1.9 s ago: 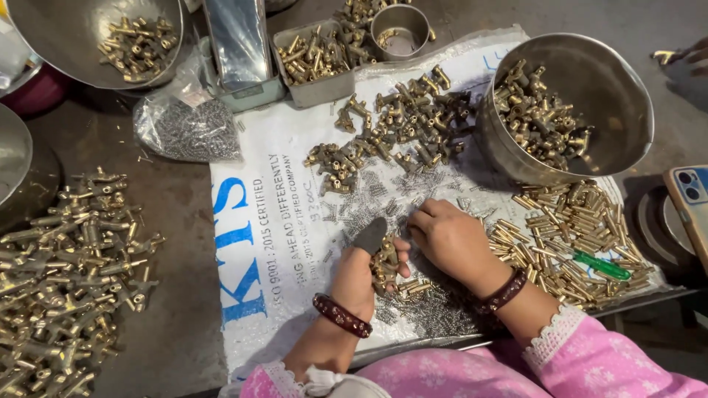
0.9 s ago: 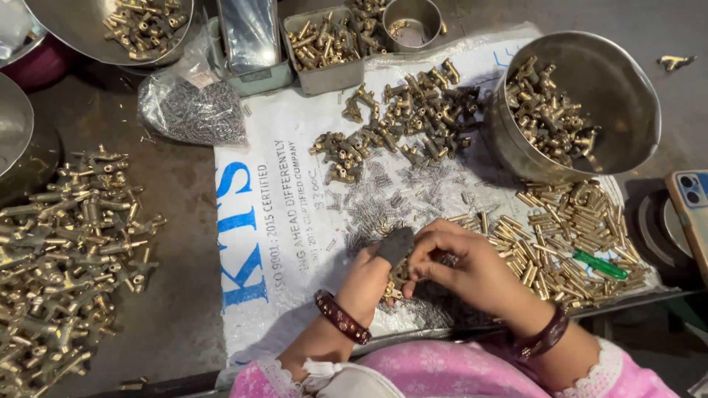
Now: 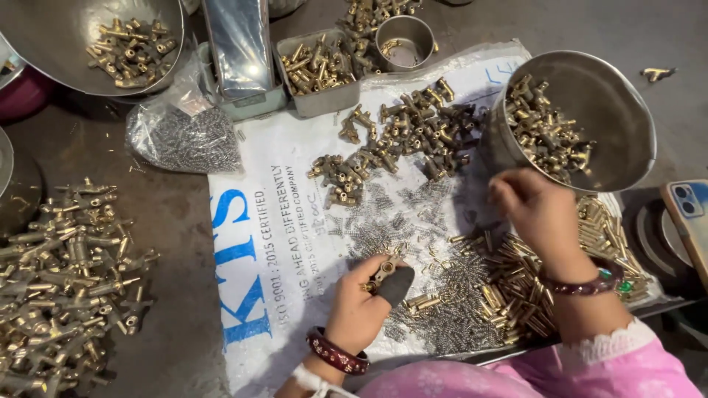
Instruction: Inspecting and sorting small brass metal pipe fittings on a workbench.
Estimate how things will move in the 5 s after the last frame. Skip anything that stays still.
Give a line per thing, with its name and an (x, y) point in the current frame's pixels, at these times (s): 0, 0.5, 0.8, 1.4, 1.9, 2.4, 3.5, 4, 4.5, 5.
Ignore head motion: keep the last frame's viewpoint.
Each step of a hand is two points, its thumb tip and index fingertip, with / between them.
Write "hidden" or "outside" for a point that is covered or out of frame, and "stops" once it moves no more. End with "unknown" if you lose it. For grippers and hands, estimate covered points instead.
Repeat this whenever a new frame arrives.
bunch of brass fittings: (382, 274) (409, 281) (415, 296) (411, 276) (425, 282) (409, 314) (397, 297) hidden hidden hidden
bunch of brass fittings: hidden hidden hidden hidden hidden hidden hidden hidden (312, 170) (285, 180)
left hand: (406, 280)/(406, 261) (428, 296)/(432, 272) (433, 309)/(446, 289) (426, 288)/(431, 273) (444, 295)/(446, 285) (425, 292)/(435, 293) (391, 265)/(405, 266) (332, 273)/(337, 254) (304, 188)/(301, 162) (303, 196)/(303, 171)
right hand: (491, 183)/(491, 177) (457, 228)/(458, 218) (442, 289)/(439, 279) (458, 242)/(453, 232) (456, 259)/(442, 248) (447, 286)/(440, 256) (418, 282)/(419, 271) (431, 296)/(428, 283) (424, 299)/(421, 287) (416, 179)/(411, 169)

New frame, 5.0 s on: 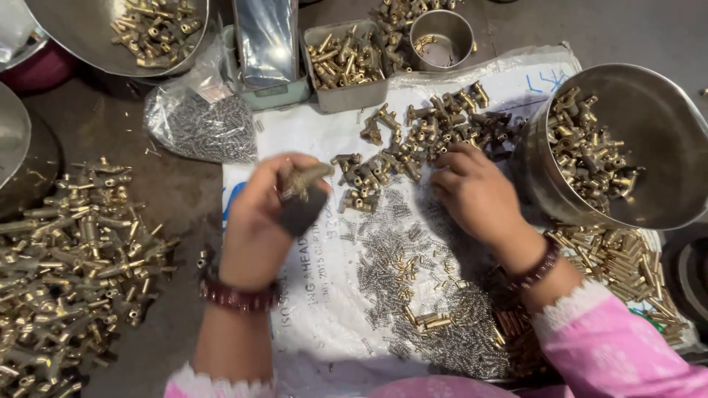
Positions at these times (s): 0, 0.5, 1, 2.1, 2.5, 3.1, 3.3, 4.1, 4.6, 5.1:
bunch of brass fittings: (302, 179) (417, 290) (425, 321) (440, 288) (411, 263) (411, 262) (411, 270) (417, 276) (421, 288) (405, 266)
left hand: (319, 197)/(322, 171) (410, 311)/(409, 277) (420, 345)/(439, 313) (457, 290)/(452, 294) (418, 234)/(430, 254) (414, 230)/(423, 262) (419, 233)/(426, 267) (415, 243)/(420, 265) (433, 251)/(433, 286) (411, 249)/(419, 233)
right hand: (442, 186)/(437, 176) (446, 301)/(439, 289) (467, 342)/(463, 332) (471, 280)/(466, 262) (469, 252)/(464, 240) (464, 256)/(461, 245) (468, 258)/(469, 247) (429, 281)/(435, 268) (452, 157)/(466, 145) (489, 205)/(488, 192)

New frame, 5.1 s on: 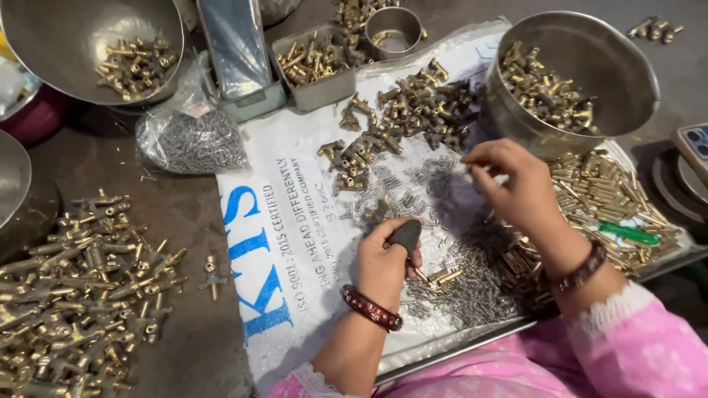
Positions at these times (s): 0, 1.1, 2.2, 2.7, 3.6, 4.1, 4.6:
bunch of brass fittings: (407, 254) (422, 249) (464, 290) (480, 277) (501, 258) (399, 262) (401, 253)
left hand: (409, 236)/(413, 220) (446, 263)/(442, 241) (465, 311)/(469, 278) (489, 297)/(506, 276) (503, 283)/(511, 267) (392, 220)/(416, 254) (389, 211)/(418, 245)
right hand: (469, 177)/(465, 165) (482, 189)/(474, 178) (496, 295)/(487, 280) (527, 189)/(525, 180) (525, 246)/(522, 239) (464, 227)/(460, 216) (446, 238)/(445, 228)

